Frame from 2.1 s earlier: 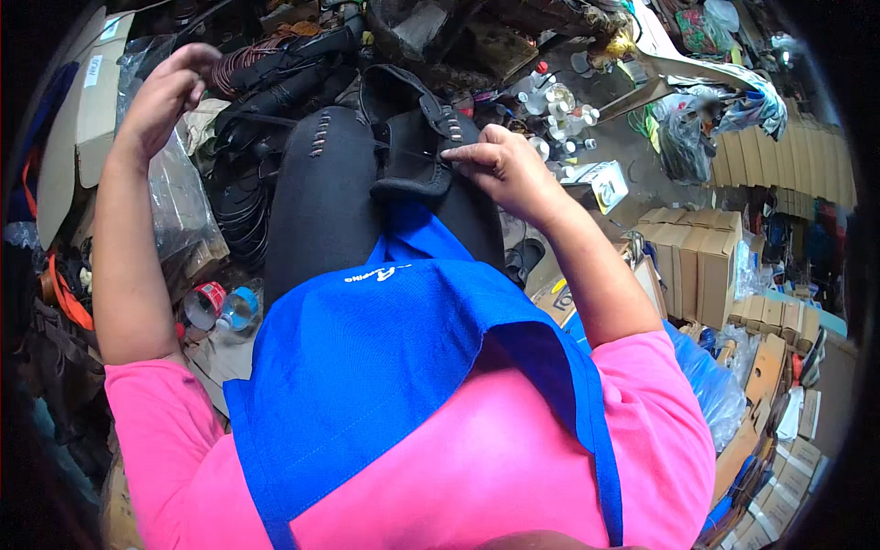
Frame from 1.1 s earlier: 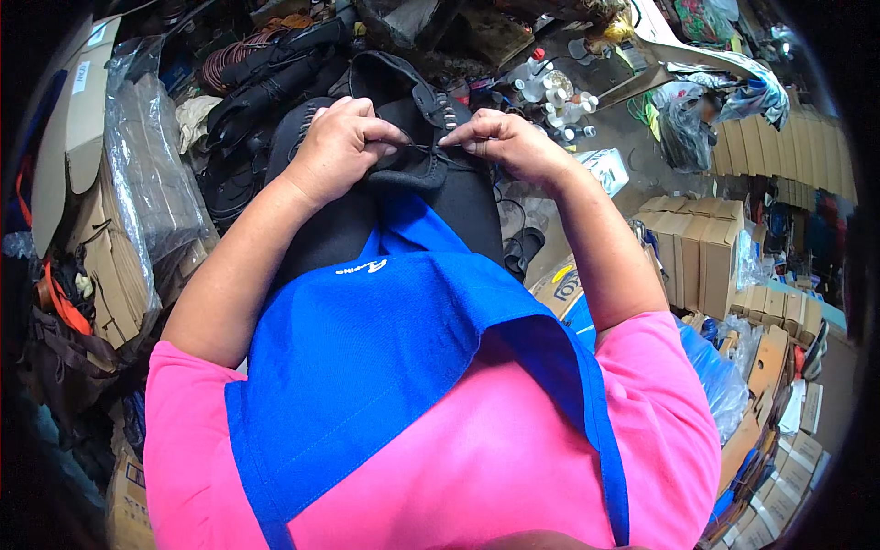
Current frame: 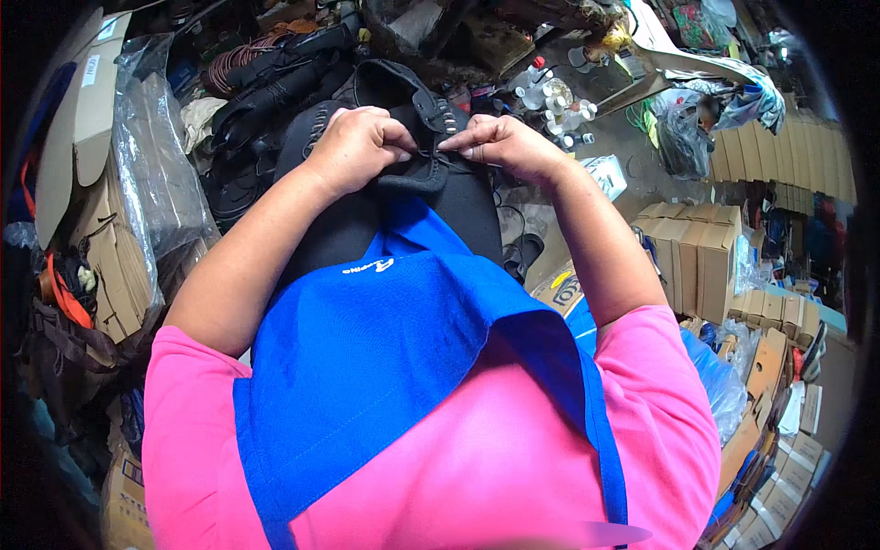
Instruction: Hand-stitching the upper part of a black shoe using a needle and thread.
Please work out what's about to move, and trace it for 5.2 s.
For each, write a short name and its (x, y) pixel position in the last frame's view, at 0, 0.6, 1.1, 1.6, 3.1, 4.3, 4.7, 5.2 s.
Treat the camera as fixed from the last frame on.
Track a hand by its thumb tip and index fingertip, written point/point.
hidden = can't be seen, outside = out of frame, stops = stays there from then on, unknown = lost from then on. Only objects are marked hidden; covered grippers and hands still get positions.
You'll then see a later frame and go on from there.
needle with black thread: (425, 153) (427, 150) (430, 150) (459, 143) (398, 144) (437, 143) (445, 143) (455, 143)
left hand: (402, 160)/(407, 149) (402, 159)/(411, 139) (417, 153)/(409, 147) (408, 151)/(408, 141) (167, 171)/(172, 176) (418, 150)/(434, 140) (404, 150)/(416, 136) (363, 201)/(361, 149)
right hand: (464, 161)/(440, 148) (453, 162)/(439, 146) (437, 154)/(445, 153) (476, 174)/(479, 164) (622, 124)/(616, 125) (467, 151)/(450, 142) (453, 149)/(444, 147) (466, 147)/(471, 159)

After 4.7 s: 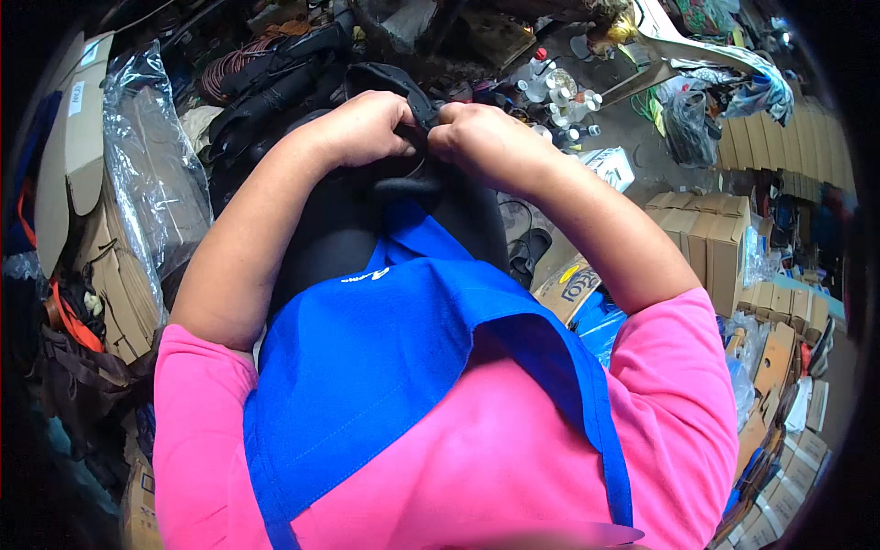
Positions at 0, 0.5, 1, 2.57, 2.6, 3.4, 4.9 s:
black shoe upper: (410, 126) (396, 132) (396, 130) (409, 134) (407, 134) (418, 141) (416, 145)
left hand: (403, 156)/(415, 140) (363, 215)/(358, 159) (362, 213)/(367, 161) (400, 221)/(417, 200) (400, 221)/(417, 199) (418, 150)/(412, 103) (431, 153)/(441, 138)
right hand: (454, 153)/(444, 151) (467, 151)/(473, 162) (459, 154)/(478, 146) (454, 173)/(470, 164) (450, 180)/(470, 169) (482, 171)/(465, 156) (471, 168)/(463, 157)

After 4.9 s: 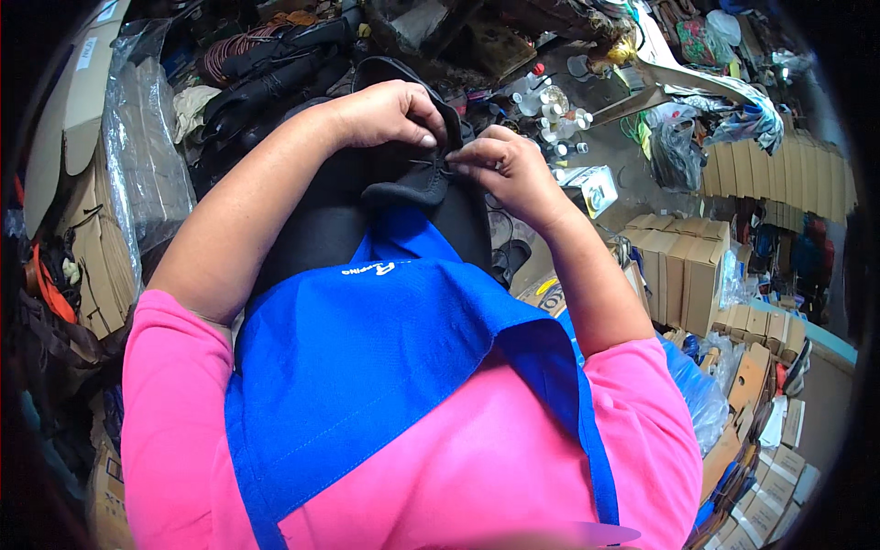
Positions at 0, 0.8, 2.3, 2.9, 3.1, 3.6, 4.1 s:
needle with black thread: (439, 161) (405, 164) (419, 161) (424, 165) (430, 164) (434, 163) (459, 159)
left hand: (426, 152)/(437, 139) (362, 107)/(385, 90) (383, 162)/(399, 153) (390, 171)/(401, 152) (399, 169)/(404, 153) (404, 162)/(404, 144) (398, 161)/(406, 155)
right hand: (463, 171)/(456, 160) (458, 178)/(444, 164) (463, 174)/(442, 161) (454, 182)/(440, 160) (450, 176)/(437, 158) (443, 168)/(447, 166) (477, 185)/(484, 188)

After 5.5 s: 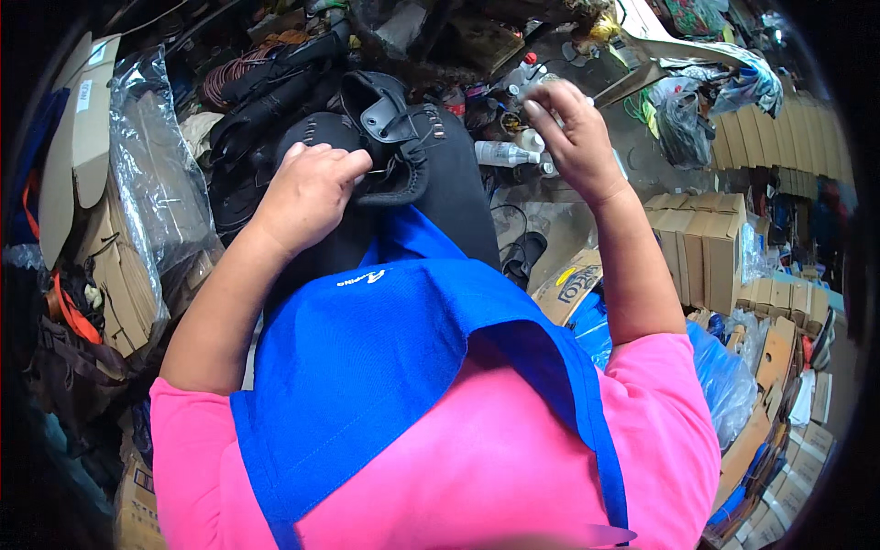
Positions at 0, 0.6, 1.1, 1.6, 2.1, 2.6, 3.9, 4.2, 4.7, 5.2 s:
black shoe upper: (392, 137) (386, 136) (394, 133) (396, 137) (408, 133) (410, 134) (412, 132) (410, 129) (409, 137) (393, 133)
needle with black thread: (377, 169) (404, 149) (354, 155) (381, 167) (439, 143) (440, 152) (435, 158) (427, 160) (413, 162) (397, 165)
left hand: (348, 177)/(355, 172) (343, 188)/(348, 180) (235, 216)/(238, 216) (194, 175)/(200, 187) (415, 151)/(407, 113) (424, 157)/(436, 138) (413, 161)/(432, 151) (407, 166)/(434, 154) (406, 156)/(420, 133) (336, 229)/(345, 192)
right hand: (528, 107)/(528, 98) (428, 131)/(421, 140) (572, 73)/(540, 78) (534, 182)/(548, 181) (460, 144)/(450, 134) (458, 156)/(446, 148) (453, 170)/(443, 156) (456, 167)/(445, 162) (447, 164)/(436, 158) (542, 122)/(523, 134)

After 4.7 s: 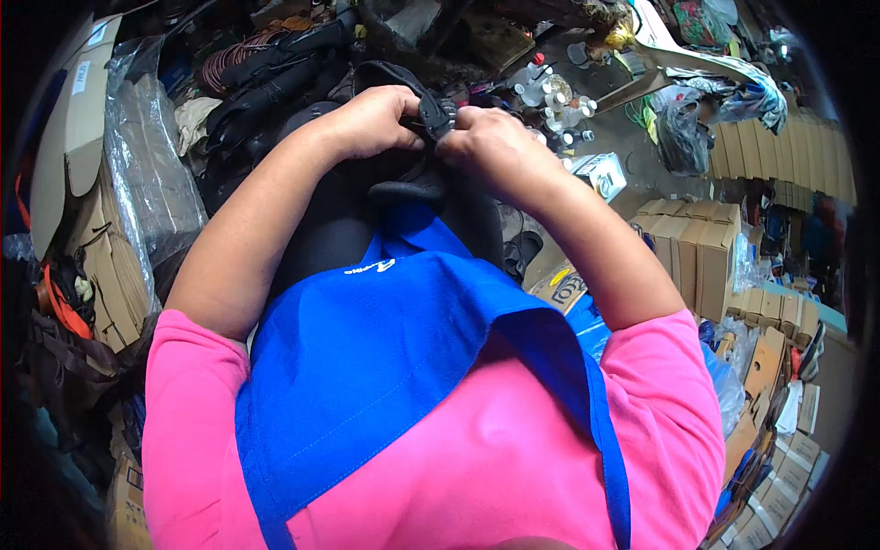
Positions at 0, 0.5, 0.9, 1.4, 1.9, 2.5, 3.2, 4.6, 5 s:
needle with black thread: (423, 158) (408, 160) (456, 156) (467, 163) (466, 163) (465, 162) (451, 154) stops
left hand: (413, 151)/(429, 129) (341, 223)/(351, 185) (309, 47)/(323, 91) (284, 66)/(293, 109) (422, 148)/(435, 101) (421, 152)/(435, 101) (421, 139)/(435, 133) stops
right hand: (456, 162)/(445, 155) (556, 127)/(535, 137) (467, 164)/(492, 170) (493, 184)/(505, 190) (443, 173)/(463, 164) (487, 187)/(483, 178) (477, 166)/(465, 153) (469, 168)/(461, 155) (468, 167)/(461, 155)

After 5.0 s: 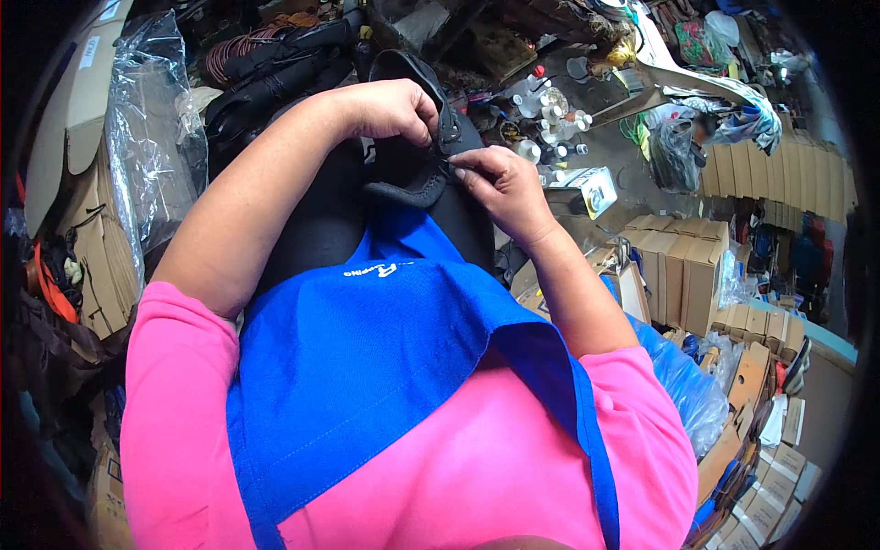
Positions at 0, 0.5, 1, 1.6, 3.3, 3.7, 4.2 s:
needle with black thread: (444, 159) (447, 156) (430, 159) (362, 148) (415, 154) stops
left hand: (418, 145)/(429, 144) (431, 145)/(433, 141) (397, 121)/(406, 100) (248, 123)/(282, 79) (383, 151)/(393, 143) (382, 151)/(393, 144) (386, 150)/(400, 141)
right hand: (462, 174)/(457, 161) (464, 168)/(459, 155) (443, 168)/(440, 154) (449, 185)/(439, 163) (457, 165)/(440, 155) stops

